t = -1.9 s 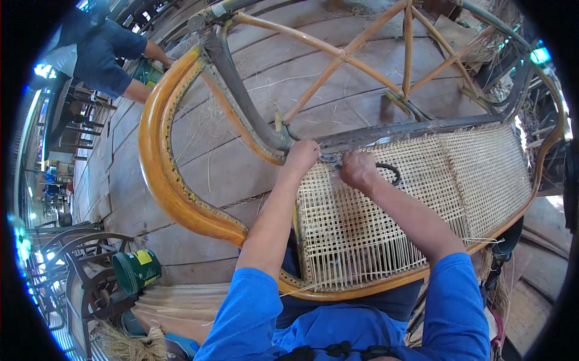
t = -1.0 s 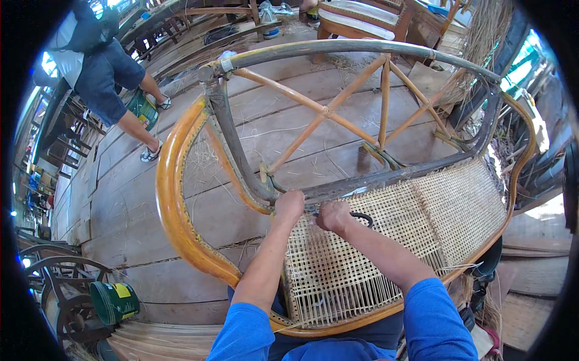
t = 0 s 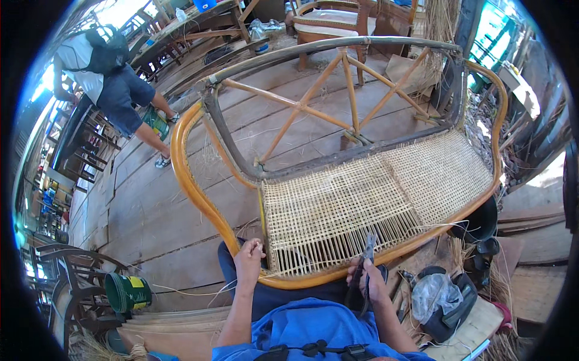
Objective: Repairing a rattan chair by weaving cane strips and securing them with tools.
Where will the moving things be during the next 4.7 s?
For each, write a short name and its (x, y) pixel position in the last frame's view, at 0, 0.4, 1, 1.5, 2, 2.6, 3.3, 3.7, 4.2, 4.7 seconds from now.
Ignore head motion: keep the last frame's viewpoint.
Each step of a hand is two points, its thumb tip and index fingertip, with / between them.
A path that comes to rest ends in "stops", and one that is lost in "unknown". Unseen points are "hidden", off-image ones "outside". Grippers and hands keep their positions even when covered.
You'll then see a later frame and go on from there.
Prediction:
rattan chair with woven cane back: (348, 176) (348, 176) (348, 176) (348, 176) (348, 176) (348, 176) (348, 176) (344, 187) (346, 190) (344, 197)
black-handled cutting shears: (365, 264) (342, 264) (341, 263) (302, 255) (290, 243) (295, 233) (295, 236) (308, 202) (317, 193) (292, 210)
left hand: (260, 246)/(260, 242) (256, 247)/(259, 247) (269, 244)/(266, 242) (271, 244)/(268, 242) (273, 245)/(270, 245) (251, 256)/(251, 252) (244, 245)/(248, 242) (265, 173)/(267, 172) (279, 172)/(278, 173) (264, 182)/(262, 181)
right hand: (366, 261)/(353, 264) (338, 283)/(337, 274) (333, 277)/(337, 269) (303, 275)/(316, 260) (288, 266)/(303, 252) (291, 257)/(307, 243) (297, 256)/(310, 244) (315, 207)/(317, 203) (322, 200)/(326, 193) (285, 196)/(285, 209)

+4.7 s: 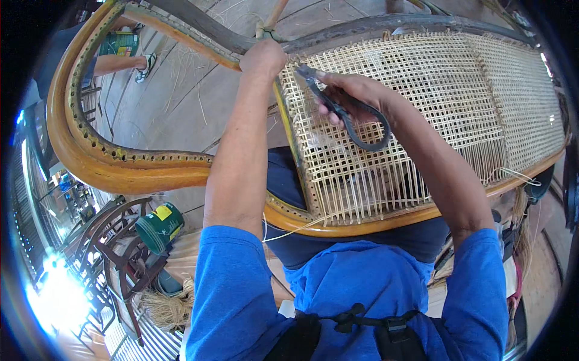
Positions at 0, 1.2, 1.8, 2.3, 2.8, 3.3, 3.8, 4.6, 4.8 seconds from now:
black-handled cutting shears: (337, 104) (331, 95) (417, 212) (406, 215) (356, 196) (347, 189) (386, 208) (319, 200) (394, 218)
left hand: (278, 54)/(273, 53) (257, 39)/(253, 42) (296, 180)/(293, 176) (308, 173)/(304, 166) (314, 171)/(308, 165) (315, 167)/(310, 162) (207, 172)/(197, 160) (220, 141)/(211, 134) (200, 142)/(196, 136)
right hand: (321, 78)/(322, 102) (318, 72)/(329, 99) (420, 216)/(409, 219) (406, 234)/(399, 216) (355, 222)/(377, 202) (336, 212)/(362, 195) (349, 219)/(380, 205) (318, 226)/(345, 214) (370, 245)/(402, 229)

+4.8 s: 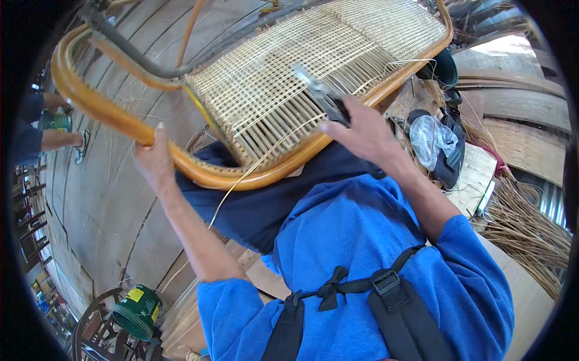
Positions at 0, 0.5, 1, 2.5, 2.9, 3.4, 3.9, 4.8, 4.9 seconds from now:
rattan chair with woven cane back: (289, 50) (264, 68) (263, 67) (274, 64) stops
black-handled cutting shears: (329, 101) (404, 159) (322, 74) (278, 54) (297, 13) (414, 102) (407, 110) (389, 98) (380, 94)
left hand: (160, 127)/(155, 133) (120, 168)/(123, 175) (216, 64)/(212, 66) (256, 48)/(253, 52) outside (348, 74)/(344, 75) (349, 75)/(346, 75) (354, 77)/(349, 77) (354, 79)/(349, 79)
right hand: (327, 128)/(344, 115) (405, 169)/(410, 156) (335, 80)/(336, 66) (286, 55)/(289, 48) (305, 19)/(305, 16) (417, 96)/(408, 93) (412, 106)/(402, 101) (395, 104)/(394, 92) (388, 105)/(391, 88)

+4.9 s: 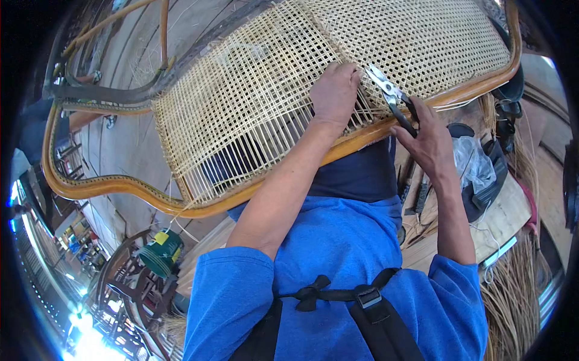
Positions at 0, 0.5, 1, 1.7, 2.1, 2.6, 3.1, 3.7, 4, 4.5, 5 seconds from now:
black-handled cutting shears: (396, 101) (394, 79) (419, 78) (435, 154) (427, 142) stops
long thin cane strip: hidden hidden (224, 156) (234, 166) (213, 229) (259, 243) (540, 156) (421, 111) (337, 111) (333, 111) (360, 95)
left hand: (360, 74)/(354, 71) (360, 72)/(354, 71) (298, 133)/(294, 129) (298, 151)/(294, 149) (368, 252)/(355, 235) (186, 237)/(205, 238) (133, 192)/(143, 181) (325, 138)/(310, 114) (354, 151)/(341, 120) (355, 151)/(344, 129) (352, 155)/(346, 133)
right hand: (398, 127)/(413, 98) (394, 110)/(407, 83) (390, 101)/(412, 71) (422, 172)/(441, 154) (374, 186)/(372, 178) unknown

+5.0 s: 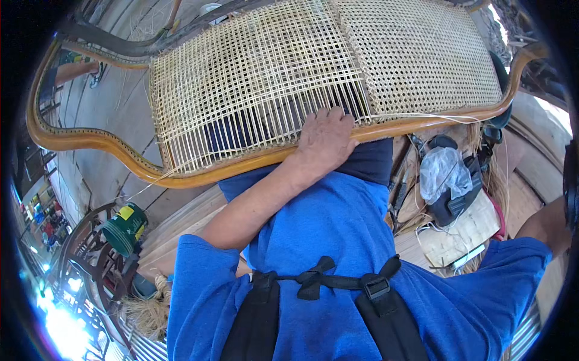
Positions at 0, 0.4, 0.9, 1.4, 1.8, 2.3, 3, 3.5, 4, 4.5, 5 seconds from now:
long thin cane strip: (375, 90) (401, 84) (379, 92) (378, 93) (372, 91) stops
left hand: (350, 144)/(349, 122) (371, 138)/(366, 116) (366, 99)/(362, 90) (365, 115)/(357, 107) (360, 96)/(363, 103) (356, 95)/(361, 99) (369, 107)/(366, 107) (362, 99)/(363, 102) (358, 108)/(350, 105) (364, 106)/(352, 90) (358, 97)/(355, 103)
right hand: (498, 41)/(489, 34) (400, 76)/(399, 75) (386, 78)/(385, 82) (380, 91)/(386, 96) (379, 89)/(384, 94) (376, 90)/(382, 94) (379, 91)/(383, 94) (375, 93)/(381, 95) stops

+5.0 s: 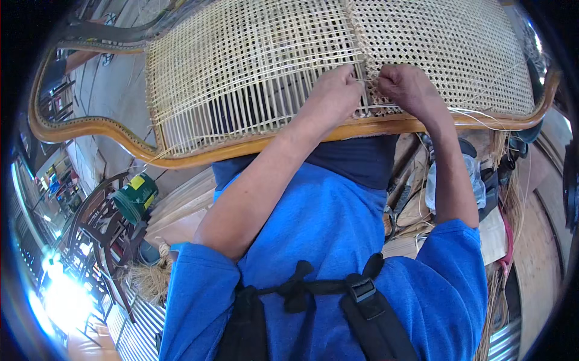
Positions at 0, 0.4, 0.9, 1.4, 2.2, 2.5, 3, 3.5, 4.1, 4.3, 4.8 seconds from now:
long thin cane strip: (370, 80) (370, 79) (387, 72) (376, 58) (369, 59) (381, 62) (353, 73) (350, 74) (346, 73) (345, 72) (349, 73)
left hand: (360, 83)/(356, 90) (365, 104)/(352, 83) (366, 88)/(363, 80) (362, 82)/(356, 72) (350, 71)/(345, 70) (354, 67)/(350, 64) (335, 82)/(333, 80) (333, 87)/(330, 91) (323, 86)/(324, 89) (321, 81)/(320, 85) (329, 80)/(326, 78)
right hand: (380, 80)/(388, 83) (379, 80)/(388, 83) (390, 75)/(399, 79) (387, 68)/(395, 69) (375, 71)/(381, 75) (388, 67)/(393, 66) (365, 74)/(373, 75) (371, 77)/(373, 81) (365, 74)/(367, 77) (357, 70)/(365, 72) (366, 72)/(370, 77)

